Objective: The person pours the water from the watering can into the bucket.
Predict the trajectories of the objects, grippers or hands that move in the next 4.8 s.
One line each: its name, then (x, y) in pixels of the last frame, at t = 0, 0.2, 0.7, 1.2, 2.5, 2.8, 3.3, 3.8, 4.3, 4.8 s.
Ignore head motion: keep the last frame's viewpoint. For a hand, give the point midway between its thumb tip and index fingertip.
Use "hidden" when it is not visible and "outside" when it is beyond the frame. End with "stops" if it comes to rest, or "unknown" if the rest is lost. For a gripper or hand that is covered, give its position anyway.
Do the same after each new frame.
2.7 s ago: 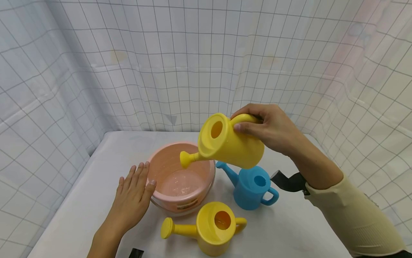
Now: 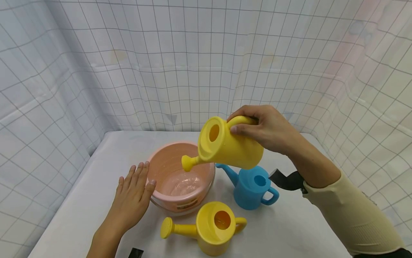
right hand: (222, 126) (222, 126) (222, 126) (221, 127) (223, 127) (223, 128) (222, 128) (222, 128) (227, 126) (233, 125)

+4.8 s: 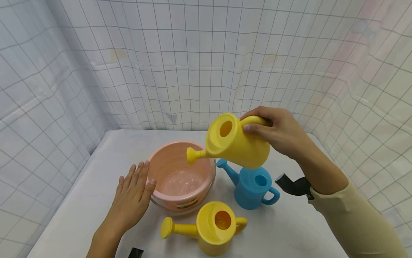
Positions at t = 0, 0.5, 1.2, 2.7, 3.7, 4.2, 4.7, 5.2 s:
yellow plastic watering can: (237, 142) (238, 141) (241, 141) (256, 140) (260, 140) (262, 139) (264, 139) (266, 140)
right hand: (235, 124) (241, 124) (248, 125) (271, 127) (275, 130) (277, 130) (278, 131) (279, 134)

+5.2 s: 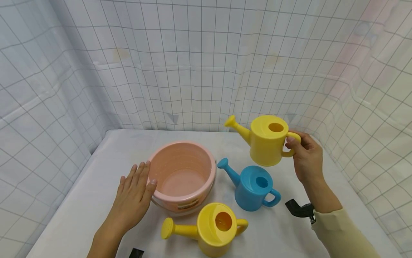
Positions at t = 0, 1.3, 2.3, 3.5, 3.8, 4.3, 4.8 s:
yellow plastic watering can: (267, 141) (268, 148) (265, 153) (262, 157) stops
right hand: (281, 135) (279, 142) (275, 150) (270, 154) (270, 156) stops

